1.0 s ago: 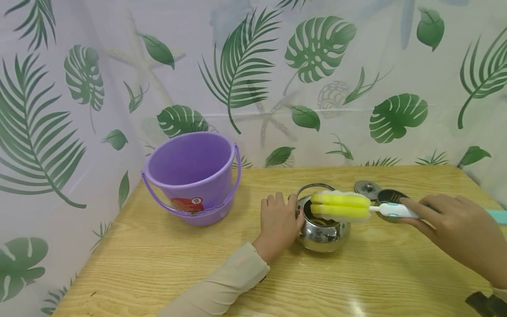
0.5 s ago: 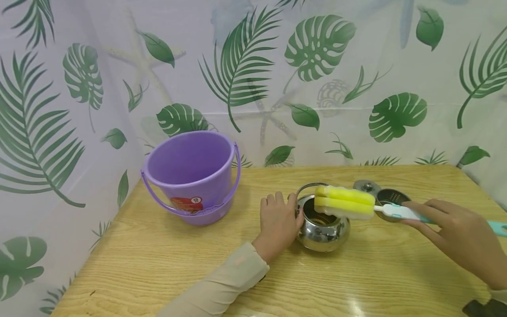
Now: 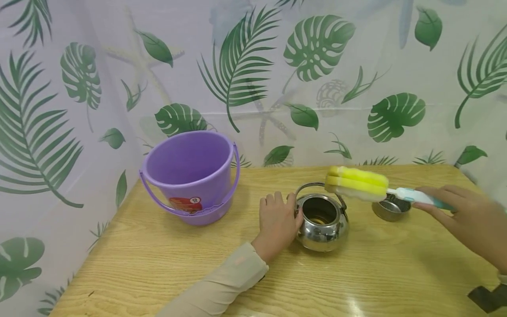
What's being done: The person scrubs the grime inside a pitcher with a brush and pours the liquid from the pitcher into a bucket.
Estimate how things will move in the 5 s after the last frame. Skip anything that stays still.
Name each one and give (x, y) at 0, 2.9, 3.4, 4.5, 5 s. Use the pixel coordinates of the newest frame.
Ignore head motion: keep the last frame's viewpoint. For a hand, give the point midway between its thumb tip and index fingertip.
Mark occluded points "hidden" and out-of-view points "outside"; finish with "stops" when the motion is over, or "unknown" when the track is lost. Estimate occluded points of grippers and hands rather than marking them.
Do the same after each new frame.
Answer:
yellow sponge brush with white and teal handle: (410, 195) hidden (454, 214) stops

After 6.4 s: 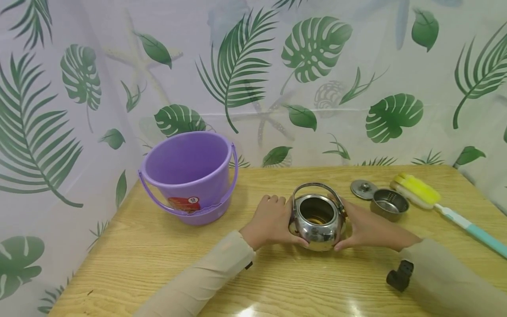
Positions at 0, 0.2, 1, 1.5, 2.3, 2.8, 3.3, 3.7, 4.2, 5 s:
stainless steel pitcher: (318, 222) (318, 222) (317, 218) (307, 191) (264, 133) (226, 118) (198, 118) (192, 119) (187, 118) (183, 117)
left hand: (303, 217) (302, 219) (301, 217) (294, 191) (253, 145) (218, 137) (197, 135) (190, 133) (185, 132) (182, 131)
right hand: (332, 214) (330, 215) (331, 212) (321, 186) (286, 131) (252, 116) (229, 121) (224, 124) (219, 126) (216, 128)

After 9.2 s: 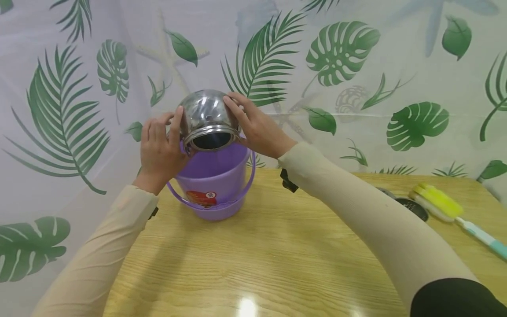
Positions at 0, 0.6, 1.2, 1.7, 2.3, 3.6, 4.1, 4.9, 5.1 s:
stainless steel pitcher: (208, 119) (204, 122) (205, 124) (203, 125) (202, 123) (197, 105) (201, 109) (207, 133) (207, 136)
left hand: (203, 128) (199, 130) (201, 132) (199, 132) (198, 132) (189, 115) (192, 118) (197, 140) (198, 141)
right hand: (239, 122) (240, 123) (241, 123) (242, 124) (241, 124) (237, 106) (240, 109) (244, 132) (243, 135)

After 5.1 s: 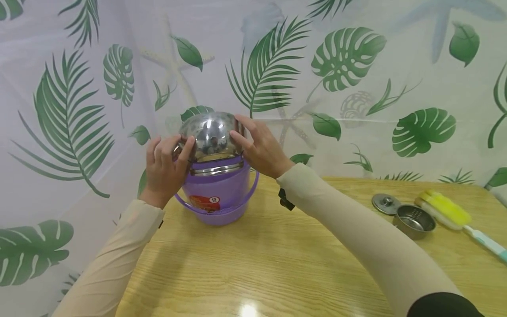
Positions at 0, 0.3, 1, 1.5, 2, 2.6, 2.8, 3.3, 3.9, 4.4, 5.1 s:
stainless steel pitcher: (212, 140) (211, 140) (212, 140) (209, 135) (207, 128) (209, 136) (210, 136) (210, 131) (225, 130) (276, 141) (321, 190)
left hand: (202, 145) (203, 146) (202, 146) (200, 142) (198, 136) (200, 143) (201, 143) (198, 136) (220, 134) (266, 146) (313, 188)
right hand: (248, 139) (246, 140) (246, 139) (244, 135) (242, 129) (243, 136) (244, 136) (248, 129) (256, 130) (304, 139) (339, 179)

